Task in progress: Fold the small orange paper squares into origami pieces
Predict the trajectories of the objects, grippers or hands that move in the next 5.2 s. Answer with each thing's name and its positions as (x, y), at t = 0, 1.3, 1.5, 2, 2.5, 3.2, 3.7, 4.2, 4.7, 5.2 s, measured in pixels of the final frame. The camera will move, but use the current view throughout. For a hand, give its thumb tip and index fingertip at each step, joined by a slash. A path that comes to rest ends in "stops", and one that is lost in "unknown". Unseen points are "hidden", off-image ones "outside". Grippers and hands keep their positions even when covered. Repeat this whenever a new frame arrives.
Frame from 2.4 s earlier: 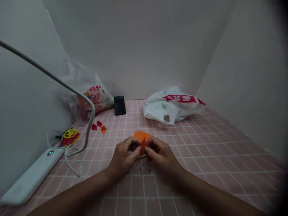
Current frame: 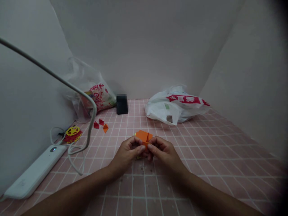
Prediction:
right hand: (146, 144)/(149, 149) (146, 146)/(148, 150) (146, 146)/(148, 150) (146, 147)/(147, 152) (147, 148)/(145, 152) (149, 147)/(149, 153) (148, 148)/(148, 154) (147, 149)/(147, 152) (148, 148)/(149, 153) (146, 146)/(147, 149)

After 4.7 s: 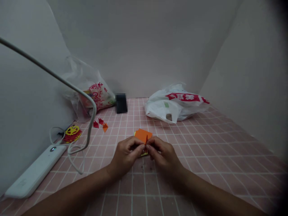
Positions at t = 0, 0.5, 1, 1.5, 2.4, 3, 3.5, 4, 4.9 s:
folded orange origami paper: (146, 143) (146, 145) (150, 140) (151, 141) (147, 144) (144, 149) (143, 149) (143, 144) (143, 147)
left hand: (144, 146)/(144, 149) (143, 141)/(143, 143) (144, 147)/(144, 147) (143, 145)/(143, 148) (146, 146)/(143, 151) (144, 143)/(142, 149) (143, 142)/(141, 149) (143, 139)/(140, 147) (144, 144)/(140, 144)
right hand: (148, 146)/(148, 151) (145, 145)/(146, 147) (147, 141)/(147, 140) (146, 144)/(149, 145) (147, 143)/(150, 147) (143, 146)/(146, 151) (142, 145)/(144, 150) (144, 144)/(143, 148) (144, 146)/(146, 150)

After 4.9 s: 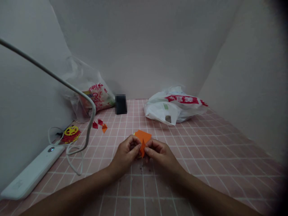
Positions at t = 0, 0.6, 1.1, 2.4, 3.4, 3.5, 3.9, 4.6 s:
right hand: (143, 148)/(145, 152) (145, 148)/(146, 147) (145, 149)/(145, 149) (148, 150)/(147, 156) (149, 148)/(147, 156) (149, 148)/(147, 152) (144, 148)/(146, 152) (147, 149)/(146, 151)

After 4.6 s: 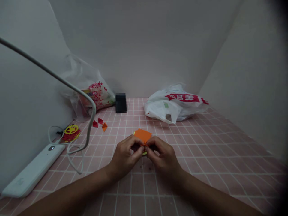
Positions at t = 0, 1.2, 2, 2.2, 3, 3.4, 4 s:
right hand: (147, 147)/(146, 149) (147, 147)/(144, 150) (144, 145)/(145, 146) (143, 146)/(146, 150) (146, 141)/(148, 145) (148, 138)/(150, 143) (145, 144)/(148, 144)

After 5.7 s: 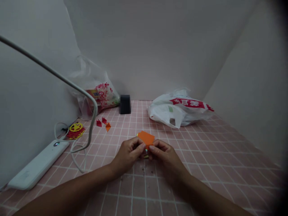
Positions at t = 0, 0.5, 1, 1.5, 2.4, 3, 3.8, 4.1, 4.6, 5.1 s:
folded orange origami paper: (148, 146) (148, 150) (146, 152) (147, 146) (147, 153) (149, 155) (148, 152) (149, 153) (149, 155) (149, 149)
left hand: (147, 144)/(145, 151) (149, 147)/(144, 152) (148, 147)/(144, 153) (148, 147)/(145, 154) (148, 152)/(146, 159) (150, 155)/(145, 161) (150, 151)/(146, 157) (151, 152)/(148, 158) (151, 153)/(147, 160) (153, 152)/(146, 156)
right hand: (149, 145)/(152, 151) (149, 146)/(150, 154) (146, 148)/(150, 154) (147, 148)/(152, 152) (146, 147)/(151, 152) (150, 143)/(151, 155) (150, 145)/(150, 146) (151, 146)/(154, 151) (147, 147)/(153, 158) (150, 144)/(155, 156)

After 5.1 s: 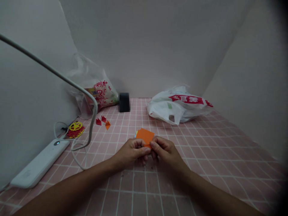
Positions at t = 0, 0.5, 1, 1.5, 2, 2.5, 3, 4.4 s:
left hand: (152, 149)/(146, 152) (150, 143)/(146, 153) (147, 140)/(144, 149) (148, 141)/(145, 151) (149, 146)/(147, 144) (146, 143)/(147, 143) (148, 144)/(146, 142) (145, 146)/(146, 144)
right hand: (150, 141)/(154, 153) (150, 141)/(154, 152) (148, 143)/(149, 145) (148, 144)/(151, 149) (149, 147)/(150, 152) (149, 144)/(151, 147) (149, 144)/(151, 148) (146, 146)/(149, 149)

